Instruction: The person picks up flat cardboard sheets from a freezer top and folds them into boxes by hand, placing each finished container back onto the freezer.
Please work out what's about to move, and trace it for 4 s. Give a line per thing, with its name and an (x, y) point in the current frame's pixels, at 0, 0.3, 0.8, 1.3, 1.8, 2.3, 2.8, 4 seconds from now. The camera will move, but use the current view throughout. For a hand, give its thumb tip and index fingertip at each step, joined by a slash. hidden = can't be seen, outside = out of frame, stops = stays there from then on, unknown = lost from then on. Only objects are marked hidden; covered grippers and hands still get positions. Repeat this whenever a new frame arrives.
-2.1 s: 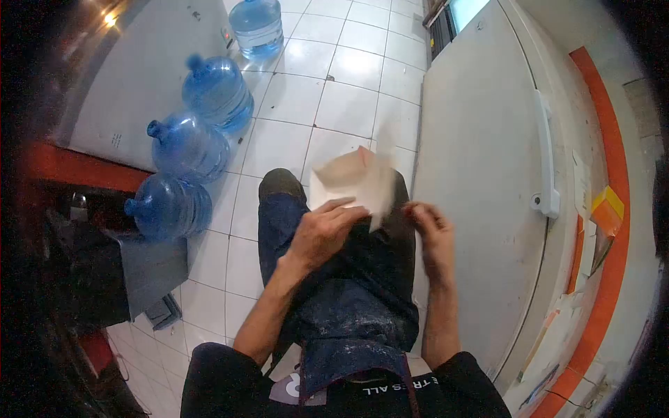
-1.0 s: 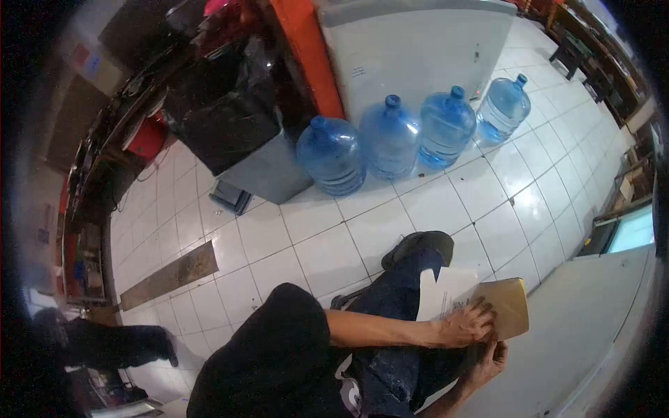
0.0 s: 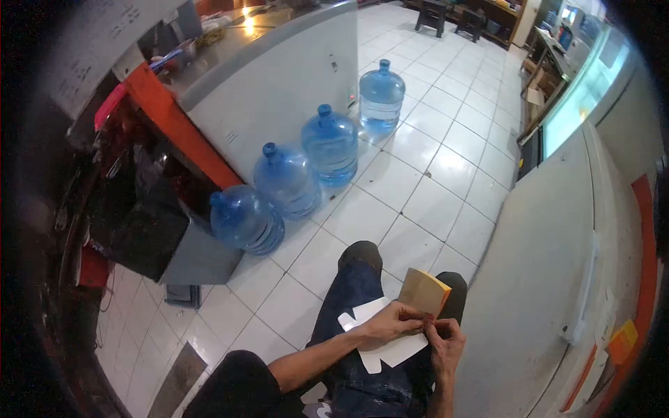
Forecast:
yellow and orange cardboard box: (408, 311) (406, 308) (411, 298) (601, 383) (620, 339) stops
yellow and orange cardboard box: (587, 378) (587, 378) (587, 378) (587, 378) (587, 378) (587, 378) (583, 387) (420, 328)
left hand: (425, 320)/(432, 317) (427, 319)/(431, 316) (428, 318)/(428, 308) (460, 359)/(470, 347) (432, 305)/(435, 297) (441, 299)/(443, 292) (417, 299)/(420, 294) (403, 317)/(393, 309)
right hand: (431, 320)/(433, 323) (432, 322)/(434, 319) (430, 328)/(449, 310) unknown

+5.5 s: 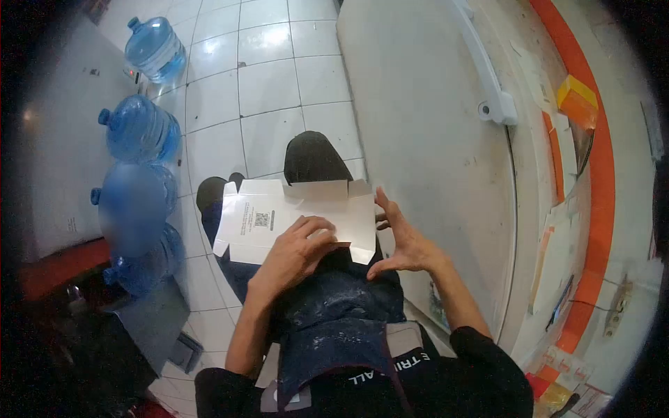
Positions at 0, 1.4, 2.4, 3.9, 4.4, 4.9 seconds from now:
yellow and orange cardboard box: (298, 220) (297, 221) (290, 217) (290, 203) (291, 199) (308, 150)
left hand: (330, 247)/(334, 237) (339, 249)/(342, 241) (341, 224)/(334, 212) (312, 200)/(309, 183) (315, 203)/(305, 176) (340, 234)/(354, 228)
right hand: (369, 277)/(367, 200) (357, 246)/(368, 195) (354, 226)/(359, 190) (329, 197)/(328, 184) (324, 211)/(306, 183) (434, 151)/(404, 138)

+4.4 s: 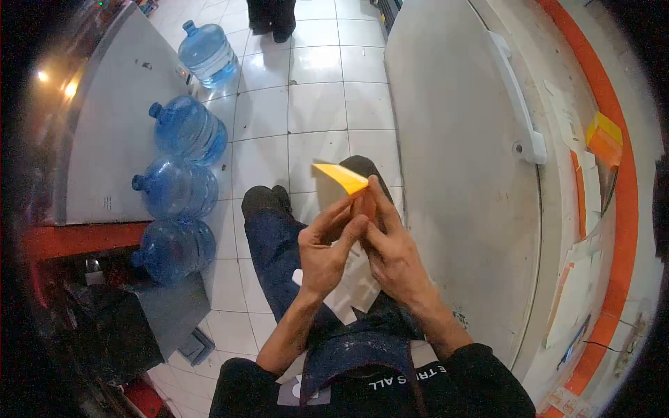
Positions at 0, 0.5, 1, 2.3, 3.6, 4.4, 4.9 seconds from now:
yellow and orange cardboard box: (345, 214) (369, 174) (375, 199) (371, 185) (331, 193) stops
left hand: (362, 221)/(355, 197) (383, 250)/(396, 246) (357, 258)/(370, 237) (373, 248)/(377, 236) (365, 219)/(360, 202) (363, 219)/(360, 204) (364, 223)/(362, 209)
right hand: (368, 230)/(356, 203) (470, 185)/(445, 171) (419, 232)/(409, 240) (383, 243)/(382, 240) (379, 211)/(376, 211) (376, 212)/(374, 216) (375, 211)/(374, 219)

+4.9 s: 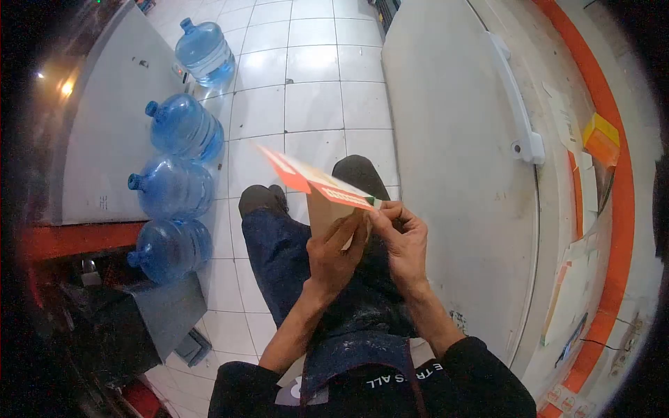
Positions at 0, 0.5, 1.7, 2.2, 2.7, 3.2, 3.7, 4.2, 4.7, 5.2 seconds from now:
yellow and orange cardboard box: (332, 196) (336, 188) (367, 219) (353, 186) (352, 198) (347, 200) (348, 198) (334, 183) (368, 172) (645, 140)
left hand: (364, 222)/(361, 208) (369, 234)/(366, 214) (333, 237)/(336, 230) (370, 227)/(375, 206) (365, 211)/(363, 207) (364, 213)/(367, 204) (365, 212)/(366, 200) (356, 213)/(354, 199) (374, 229)/(364, 198) (360, 235)/(363, 197)
right hand: (375, 210)/(374, 218) (371, 217)/(370, 213) (385, 199)/(392, 197) (393, 200)/(391, 193) (390, 206)/(389, 202) (379, 208)/(378, 203) (377, 210)/(376, 203) (366, 218)/(373, 205) (387, 240)/(433, 162) unknown

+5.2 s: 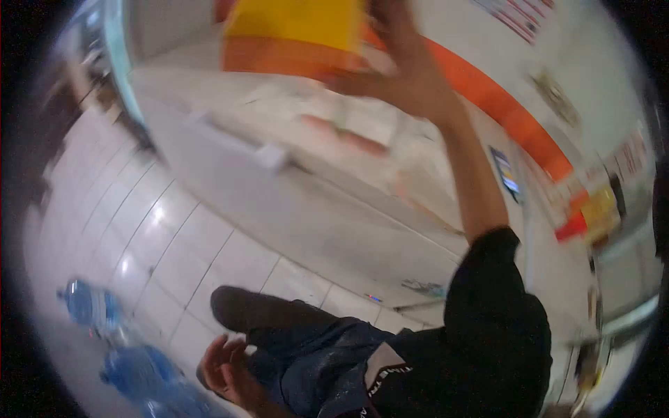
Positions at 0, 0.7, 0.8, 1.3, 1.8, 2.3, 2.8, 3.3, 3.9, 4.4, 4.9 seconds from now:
yellow and orange cardboard box: (293, 33) (332, 59) stops
flat cardboard box sheet: (353, 125) (353, 125) (353, 125) (353, 125) (340, 76) (317, 39) (224, 353) (251, 337) (257, 343) stops
left hand: (224, 360)/(211, 337) (227, 358)/(219, 343) (227, 354)/(218, 340) (226, 356)/(219, 343) (222, 368)/(218, 354) (227, 365)/(225, 354) (261, 355)/(234, 343) (282, 343)/(274, 336) (233, 302)/(223, 295) (243, 302)/(232, 294) (231, 308)/(221, 300)
right hand: (325, 81)/outside (344, 50)/(335, 29) (344, 52)/(333, 30) (339, 128)/(336, 114) (355, 57)/(362, 58) (329, 61)/(317, 49) (270, 336)/(256, 337) (273, 295)/(268, 274) (275, 293)/(275, 282) (278, 304)/(265, 284) (263, 301)/(253, 286)

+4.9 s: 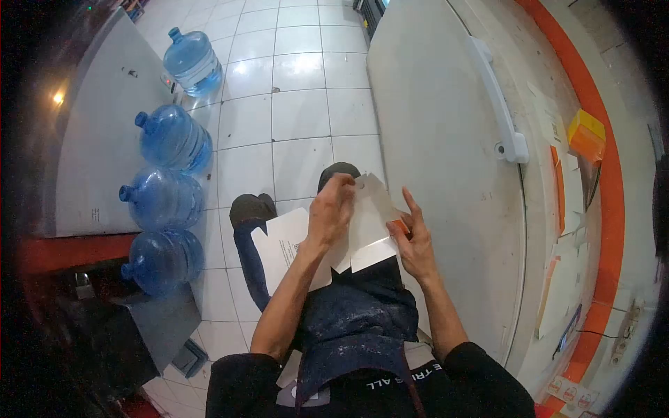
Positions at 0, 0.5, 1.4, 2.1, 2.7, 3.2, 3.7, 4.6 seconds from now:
flat cardboard box sheet: (332, 238) (332, 234) (333, 233) (332, 226) (325, 229) (327, 225) stops
left hand: (353, 192)/(354, 178) (364, 195)/(369, 180) (360, 190)/(375, 180) (361, 197)/(373, 184) (339, 180)/(350, 154) (334, 172)/(339, 163) (330, 167)/(339, 158) (356, 178)/(358, 161)
right hand: (392, 219)/(394, 200) (397, 221)/(398, 206) (398, 219)/(399, 207) (390, 203)/(401, 190) (382, 211)/(388, 191) (379, 205)/(385, 187) (377, 207)/(379, 186) (386, 205)/(386, 178)

